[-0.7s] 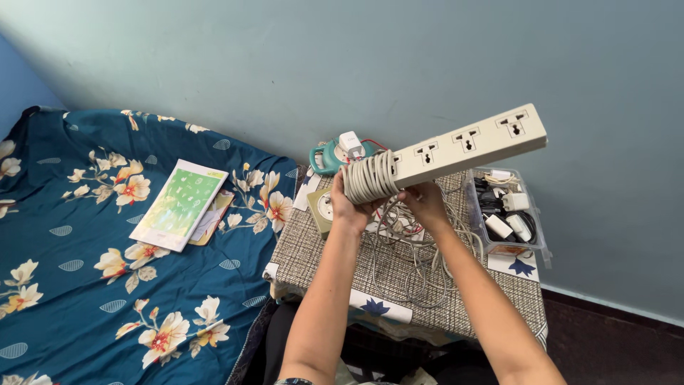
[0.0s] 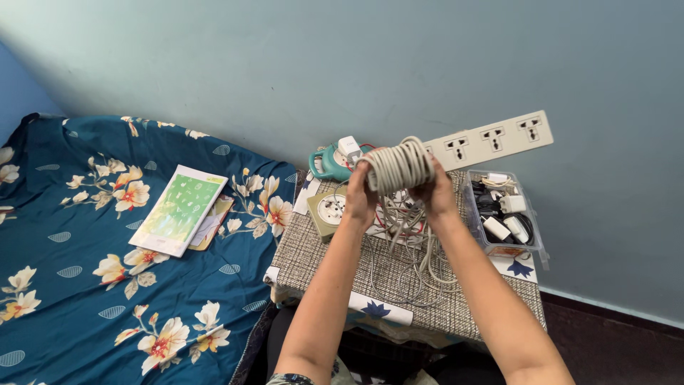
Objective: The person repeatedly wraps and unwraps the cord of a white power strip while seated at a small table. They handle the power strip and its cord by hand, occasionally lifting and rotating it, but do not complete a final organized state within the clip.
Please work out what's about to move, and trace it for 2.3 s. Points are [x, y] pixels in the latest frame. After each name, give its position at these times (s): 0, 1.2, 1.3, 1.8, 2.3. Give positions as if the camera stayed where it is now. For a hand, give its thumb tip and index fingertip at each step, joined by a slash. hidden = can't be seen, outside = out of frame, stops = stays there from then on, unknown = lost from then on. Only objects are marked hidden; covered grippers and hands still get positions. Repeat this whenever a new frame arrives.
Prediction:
white power strip with coiled cord: [454, 151] [460, 145] [486, 141] [501, 142] [471, 149]
left hand: [363, 162]/[380, 151] [418, 147]/[415, 146] [419, 149]/[415, 144] [444, 186]/[450, 159] [435, 202]/[455, 180]
right hand: [433, 157]/[414, 164] [436, 172]/[446, 154] [442, 163]/[452, 151] [469, 146]/[460, 146] [481, 142]/[458, 142]

